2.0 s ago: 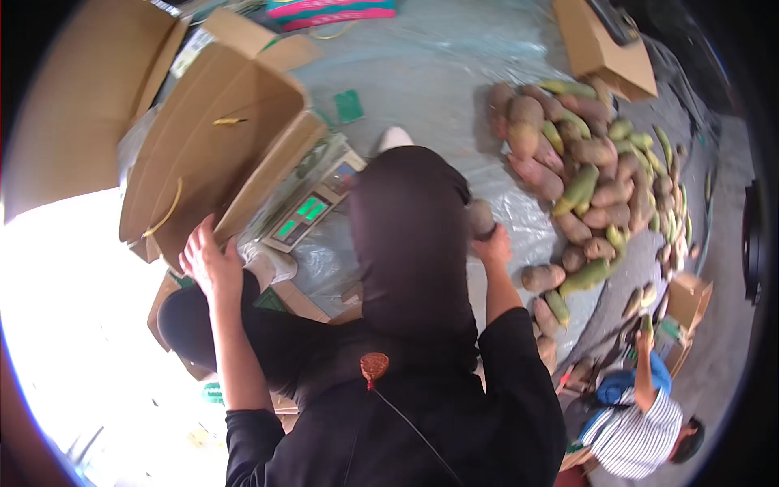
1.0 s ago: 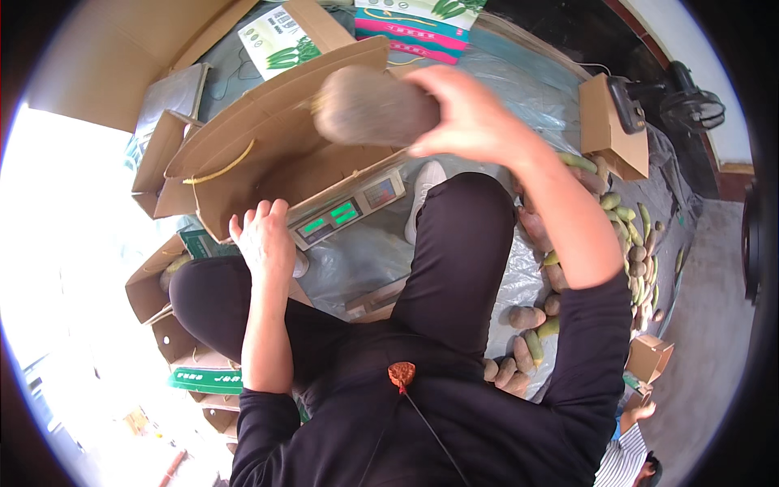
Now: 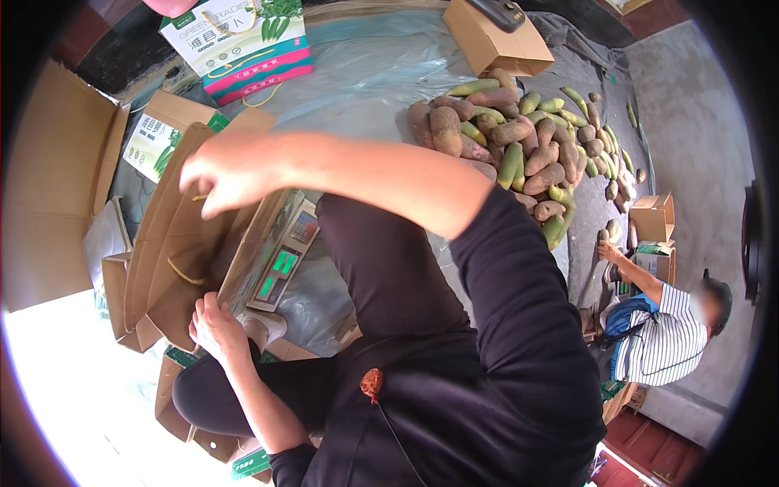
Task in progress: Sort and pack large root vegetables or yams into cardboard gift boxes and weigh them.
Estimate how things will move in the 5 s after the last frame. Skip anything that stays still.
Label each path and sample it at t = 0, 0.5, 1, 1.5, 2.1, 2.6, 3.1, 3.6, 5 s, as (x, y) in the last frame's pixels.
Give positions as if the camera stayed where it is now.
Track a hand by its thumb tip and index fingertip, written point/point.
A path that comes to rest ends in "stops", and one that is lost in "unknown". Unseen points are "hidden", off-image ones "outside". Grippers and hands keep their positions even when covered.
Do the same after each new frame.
large cardboard gift box: (207, 237) (204, 232) (205, 238) (207, 243) (206, 243) (205, 244) (212, 250) stops
thick brown root vegetable: (446, 130) (448, 128) (445, 127) (443, 140) (319, 105) (231, 221) (224, 223) (218, 226) (258, 215)
left hand: (224, 309)/(214, 298) (221, 311)/(213, 301) (220, 316)/(215, 308) (224, 314)/(222, 307) (228, 308)/(227, 299) (232, 308)/(232, 296) (243, 304)/(240, 299) stops
right hand: (212, 215)/(190, 186) (442, 157)/(452, 147) (442, 149)/(467, 133) (440, 141)/(457, 141) (364, 109)/(352, 61) (254, 207)/(231, 190) (267, 225)/(257, 217) (257, 247)/(239, 237) (275, 209)/(258, 198)

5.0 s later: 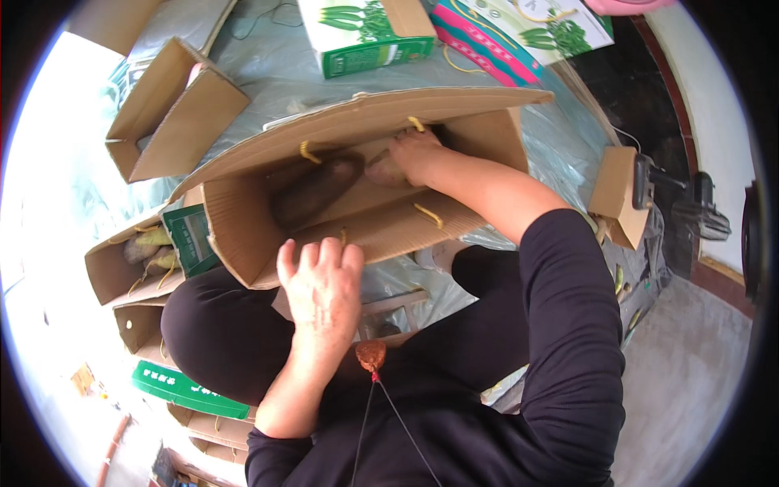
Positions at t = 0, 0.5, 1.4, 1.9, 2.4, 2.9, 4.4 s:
large cardboard gift box: (359, 183) (375, 160) (346, 134) (341, 134) (356, 151) (368, 152) (351, 169)
thick brown root vegetable: (392, 167) (420, 161) stops
small brown root vegetable: hidden hidden (498, 346) (498, 346) (491, 344) (502, 308) (352, 219)
left hand: (346, 268)/(349, 261) (327, 249)/(328, 243) (299, 221)/(291, 198) (289, 218)/(280, 196) (294, 235)/(290, 212) (326, 249)/(324, 240) (337, 254)/(338, 246)
right hand: (409, 177)/(398, 148) (525, 148)/(516, 106) (426, 342)/(431, 334) (482, 346)/(476, 348) (490, 335)/(481, 340) (503, 312)/(497, 310) (507, 190)/(499, 144)

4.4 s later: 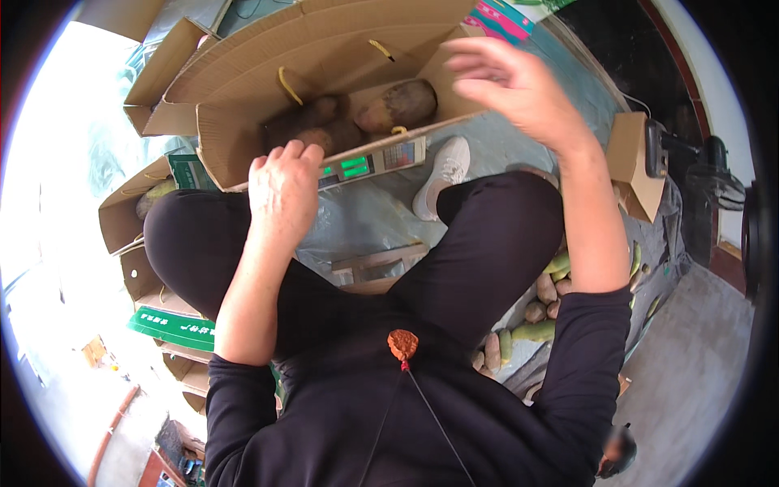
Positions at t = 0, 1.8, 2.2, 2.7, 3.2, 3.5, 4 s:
large cardboard gift box: (329, 97) (311, 63) (325, 81) (330, 82) (329, 93) (339, 82) (331, 82)
thick green radish: hidden (420, 368) (442, 342) (579, 193) (371, 81) stops
left hand: (313, 171)/(313, 163) (281, 143)/(278, 127) (301, 154)/(297, 144) (315, 166)/(307, 155) (309, 160)/(304, 147) (306, 156)/(303, 140) (289, 140)/(288, 129)
right hand: (461, 86)/(451, 51) (425, 372)/(432, 361) (452, 342)/(466, 330) (595, 231)/(621, 215) (529, 89)/(536, 60) (515, 198)/(518, 190) (493, 251)/(499, 246)

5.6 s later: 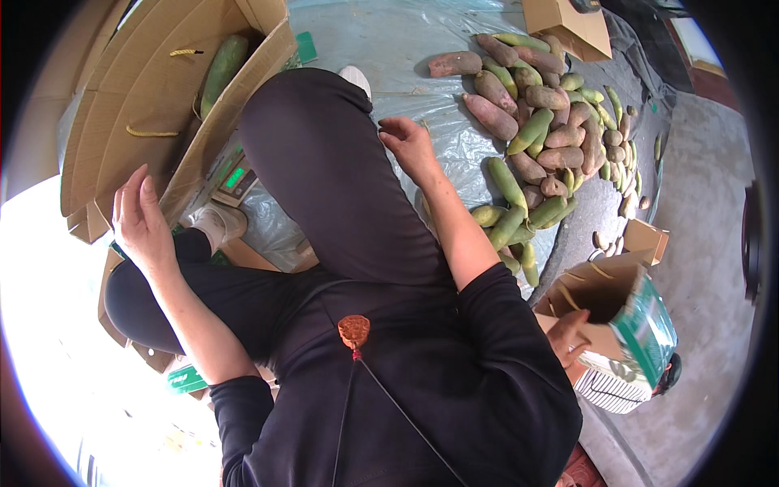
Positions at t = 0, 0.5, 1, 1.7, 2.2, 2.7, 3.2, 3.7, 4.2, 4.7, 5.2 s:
tapered green radish: hidden hidden (448, 206) (452, 155) (454, 115) outside (185, 134) stops
left hand: (145, 178)/(143, 168) (143, 178)/(142, 169) (143, 180)/(141, 170) (159, 177)/(151, 171) (157, 185)/(148, 183) (179, 195)/(166, 184) (174, 194)/(158, 181) (160, 187)/(150, 177) (149, 184)/(142, 175) stops
right hand: (381, 135)/(383, 125) (432, 142)/(435, 130) (442, 182)/(458, 168) (445, 207)/(457, 189) (443, 142)/(457, 123) (191, 31)/outside (146, 77)/(132, 37) (412, 103)/(413, 85) (410, 157)/(413, 146) (448, 185)/(456, 177) (437, 188)/(442, 187)

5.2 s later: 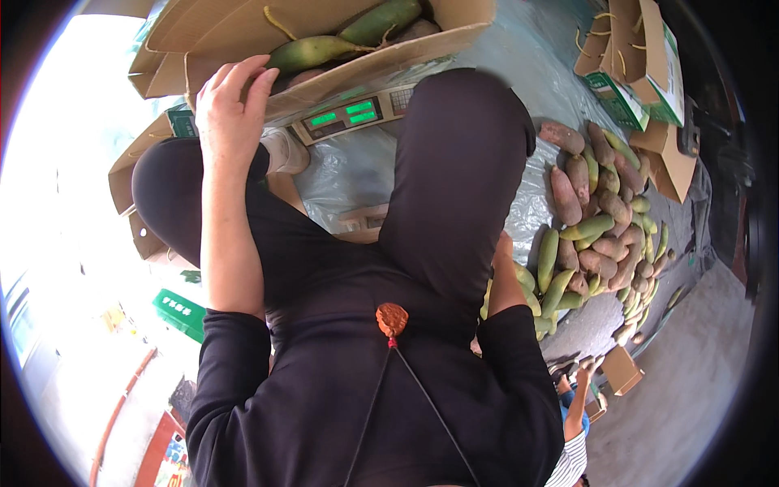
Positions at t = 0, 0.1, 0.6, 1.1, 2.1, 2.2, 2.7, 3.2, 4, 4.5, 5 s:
long green radish: (497, 260) (497, 263) (500, 273) (603, 88) (328, 70) stops
small green-sided gift box with hole: (148, 237) (148, 237) (148, 237) (148, 237) (148, 237) (148, 237) (148, 237) (162, 255) (200, 252) (282, 351) (273, 363)
left hand: (255, 80)/(248, 69) (271, 72)/(263, 60) (261, 79)/(251, 68) (258, 80)/(248, 69) (248, 79)/(238, 67) (249, 78)/(238, 67) (235, 82)/(225, 68) (124, 232)/(102, 252) (215, 294)/(220, 293) (300, 383)/(304, 384) (210, 337)/(203, 338)
right hand: (475, 224)/(478, 225) (485, 228)/(483, 229) (503, 227)/(501, 232) (693, 165)/(670, 135) (542, 63)/(535, 52) (539, 60)/(533, 48) (509, 12)/(501, 0) (361, 29)/(349, 1) (366, 73)/(358, 55) (369, 73)/(360, 54) (377, 72)/(363, 50)

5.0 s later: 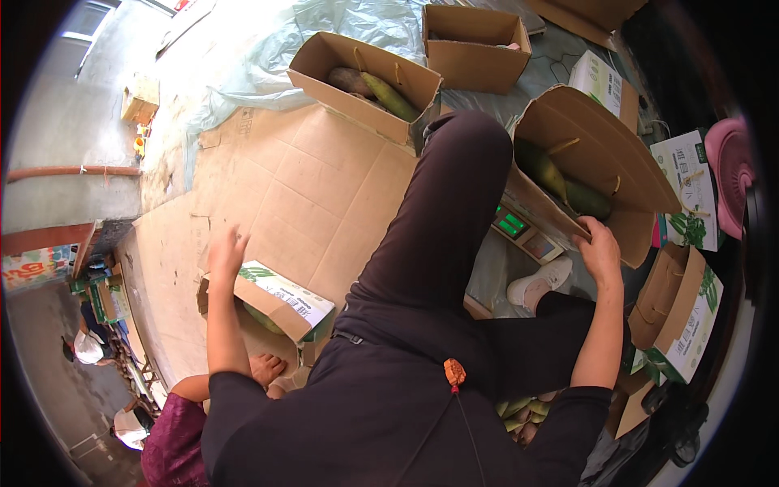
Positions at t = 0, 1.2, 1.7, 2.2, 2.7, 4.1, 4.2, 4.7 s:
large cardboard gift box: (584, 177) (584, 177) (584, 177) (584, 177) (573, 175) (392, 95) (366, 110) (353, 162)
small green-sided gift box: (365, 88) (321, 163) (276, 324) (280, 322) (289, 312) stops
left hand: (247, 236)/(236, 228) (286, 242)/(290, 245) (262, 382)/(261, 385) (257, 301)/(251, 299) (495, 91)/(470, 83) (284, 125)/(280, 133) (269, 164)/(267, 173) (274, 205)/(271, 214)
right hand: (578, 239)/(582, 220) (573, 232)/(578, 214) (575, 230)/(580, 213) (604, 222)/(610, 210) (649, 236)/(654, 234) (509, 56)/(521, 59) (458, 62)/(472, 63) (489, 82)/(492, 82)

